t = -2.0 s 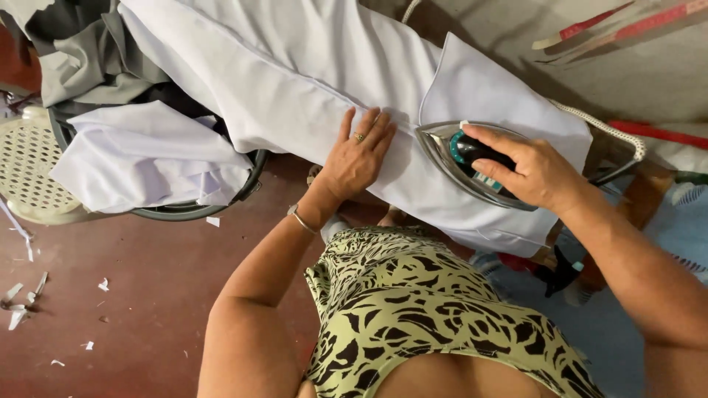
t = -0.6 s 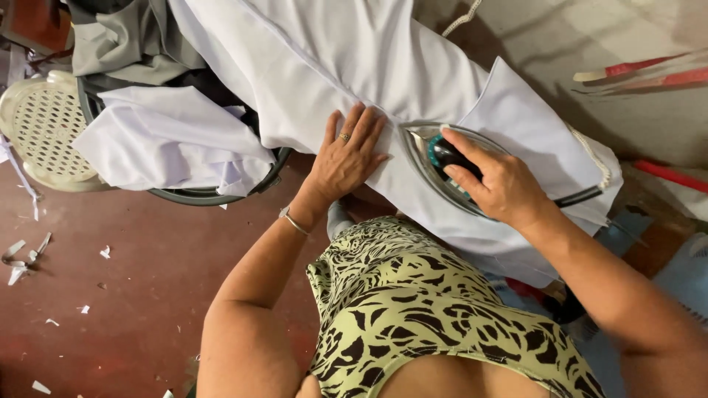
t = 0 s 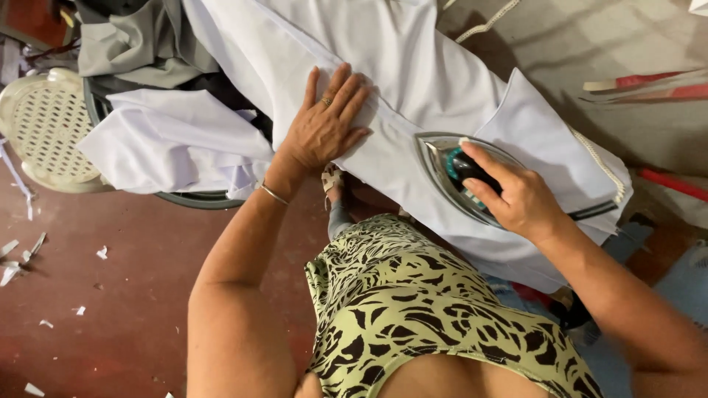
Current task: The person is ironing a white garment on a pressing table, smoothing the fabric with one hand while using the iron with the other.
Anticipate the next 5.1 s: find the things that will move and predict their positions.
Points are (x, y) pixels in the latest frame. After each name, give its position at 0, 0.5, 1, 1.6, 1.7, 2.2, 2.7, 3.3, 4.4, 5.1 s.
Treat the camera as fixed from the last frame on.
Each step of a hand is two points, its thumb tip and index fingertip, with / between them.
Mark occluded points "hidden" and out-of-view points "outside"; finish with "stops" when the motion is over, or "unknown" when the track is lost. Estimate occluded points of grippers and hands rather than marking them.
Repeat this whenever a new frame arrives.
steel iron with black handle and teal dial: (471, 177) (453, 164) (408, 136) (377, 116) (370, 111) (413, 137) (353, 101) (333, 89) (349, 106) (332, 108)
white garment with long seam: (398, 127) (398, 127) (398, 127) (398, 127) (398, 127) (398, 127) (398, 127) (406, 123) (423, 102) (428, 108)
left hand: (374, 133)/(369, 84) (351, 113)/(338, 69) (343, 114)/(333, 69) (334, 111)/(330, 65) (333, 109)/(324, 62) (331, 108)/(325, 61) (315, 89)/(304, 44) (283, 29)/(279, 21) (285, 11)/(286, 8) (295, 5)/(293, 2)
right hand: (471, 183)/(466, 145) (448, 168)/(446, 128) (404, 136)/(401, 93) (373, 108)/(373, 67) (363, 98)/(363, 56) (412, 140)/(411, 99) (350, 93)/(347, 49) (325, 81)/(323, 36) (340, 83)/(345, 41) (320, 77)/(325, 37)

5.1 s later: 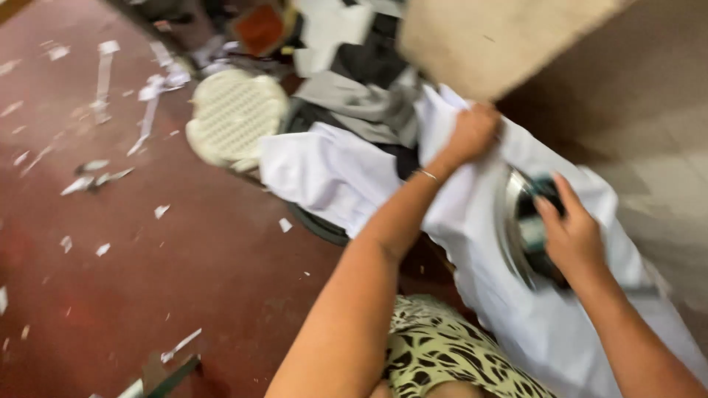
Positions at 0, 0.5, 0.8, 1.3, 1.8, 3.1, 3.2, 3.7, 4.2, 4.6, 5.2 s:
steel iron with black handle and teal dial: (535, 227) (579, 296) (646, 369) (583, 291) (570, 208) (619, 332) (640, 360) (637, 370) (611, 334) (598, 305) (581, 270)
white garment with long seam: (542, 249) (537, 261) (538, 252) (538, 252) (538, 252) (557, 289) (562, 306) (612, 326) (606, 308) (597, 298) (586, 288)
left hand: (495, 131)/(494, 128) (509, 162)/(511, 161) (515, 205)/(525, 187) (501, 201)/(508, 174) (502, 185)/(536, 155) (623, 318)/(632, 315) (655, 357)/(657, 349) (605, 316)/(632, 294) (502, 159)/(511, 153) (496, 149)/(495, 144) (489, 147)/(489, 140)
right hand: (546, 204)/(559, 178) (583, 271)/(589, 240) (648, 348)/(652, 309) (576, 278)/(585, 244) (541, 201)/(574, 164) outside outside (641, 380)/(641, 370) (610, 336)/(612, 327) (591, 311)/(604, 308) (575, 273)/(589, 273)

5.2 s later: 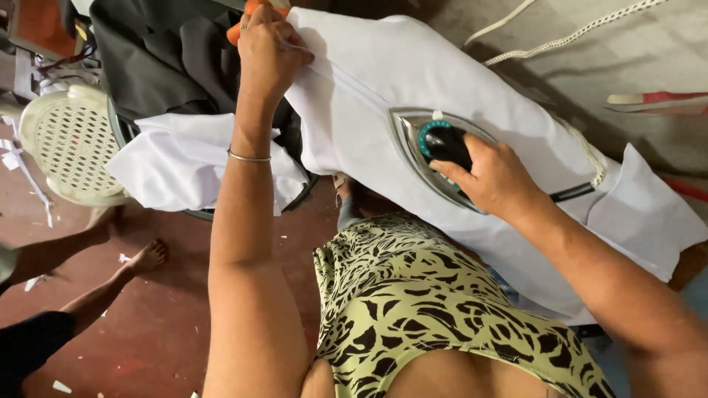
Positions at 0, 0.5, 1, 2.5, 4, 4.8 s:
steel iron with black handle and teal dial: (446, 155) (416, 139) (397, 128) (367, 112) (362, 103) (302, 77)
white garment with long seam: (470, 160) (465, 165) (457, 158) (464, 159) (432, 159) (415, 154)
left hand: (308, 59)/(301, 51) (301, 55)/(298, 47) (298, 49)/(275, 48) (298, 44)/(297, 47) (283, 60)/(278, 56) (275, 56)/(280, 57)
right hand: (437, 164)/(458, 152) (403, 138)/(423, 128) (384, 124)/(410, 121) (344, 100)/(377, 101) (336, 84)/(372, 92) (272, 54)/(309, 56)

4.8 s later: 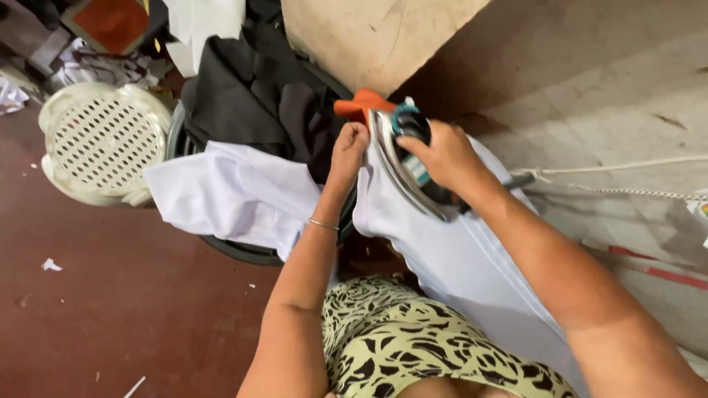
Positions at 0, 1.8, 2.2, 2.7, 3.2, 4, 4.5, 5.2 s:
steel iron with black handle and teal dial: (412, 160) (598, 377) outside (578, 358) (571, 353) (535, 320) (534, 321) (526, 310)
white garment with long seam: (459, 243) hidden (458, 222) (452, 232) (462, 228) stops
right hand: (400, 138)/(419, 146) (602, 364)/(604, 381) (617, 393)/outside (573, 364)/(580, 366) (568, 361)/(569, 355) (524, 324)/(542, 329) (524, 325)/(545, 329) (517, 309)/(540, 318)

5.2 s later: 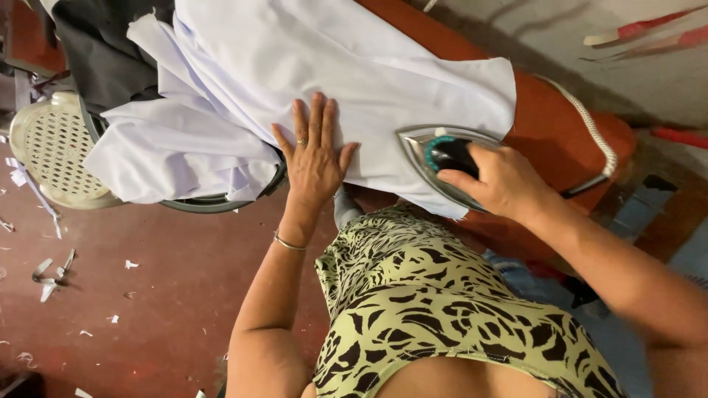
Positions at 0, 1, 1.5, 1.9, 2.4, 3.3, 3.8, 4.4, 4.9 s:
steel iron with black handle and teal dial: (454, 166) (409, 142) (493, 179) (421, 146) (541, 195) (510, 199) (490, 147) (454, 128) (495, 124)
white garment with long seam: (337, 99) (337, 99) (337, 99) (337, 99) (337, 99) (337, 99) (350, 92) (338, 82) (333, 91)
left hand: (360, 143)/(332, 100) (350, 147)/(316, 100) (353, 143)/(324, 99) (335, 132)/(332, 98) (450, 170)/(455, 127) (421, 154)/(416, 121) (343, 23)/(347, 14) (351, 68)/(319, 21) (394, 75)/(369, 23)
right hand: (437, 169)/(477, 170) (375, 159)/(410, 153) (473, 187)/(509, 190) (384, 155)/(418, 152) (529, 180)/(551, 201) (506, 198)/(514, 185) (486, 134)/(495, 145) (447, 118)/(459, 126) (493, 102)/(500, 115)

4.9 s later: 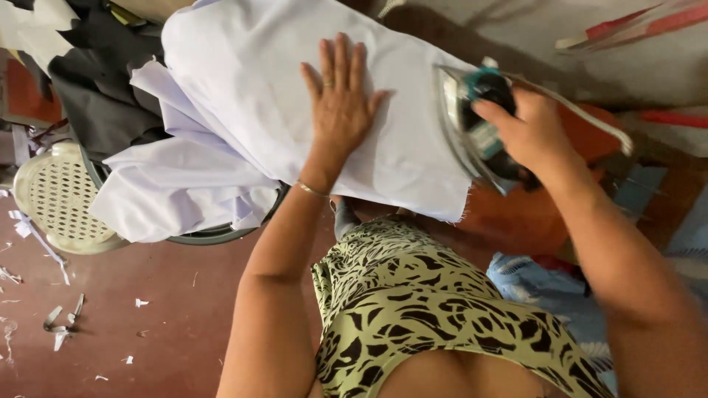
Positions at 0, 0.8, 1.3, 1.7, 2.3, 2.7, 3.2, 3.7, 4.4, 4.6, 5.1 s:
steel iron with black handle and teal dial: (485, 124) (449, 183) (380, 116) (453, 163) (453, 163) (451, 158) (446, 153) (377, 88) (359, 124) (305, 69) (415, 153)
white garment with long seam: (326, 111) (367, 140) (331, 134) (345, 147) (360, 159) (306, 104) (313, 107) (305, 108) (290, 87) stops
left hand: (383, 88)/(353, 43) (372, 107)/(385, 84) (281, 72)/(277, 54) (287, 127)/(288, 129) (268, 161)/(268, 154) outside (300, 98)/(281, 52) (293, 43)/(285, 0) (267, 27)/outside (248, 72)/(234, 49) (263, 72)/(224, 40)
right hand: (480, 103)/(488, 114) (442, 182)/(463, 186) (367, 101)/(384, 107) (448, 148)/(476, 169) (443, 147)/(474, 163) (452, 155)/(463, 155) (446, 151)/(458, 145) (365, 77)/(393, 89) (349, 118)/(369, 124) (283, 46)/(312, 61) (408, 156)/(424, 144)

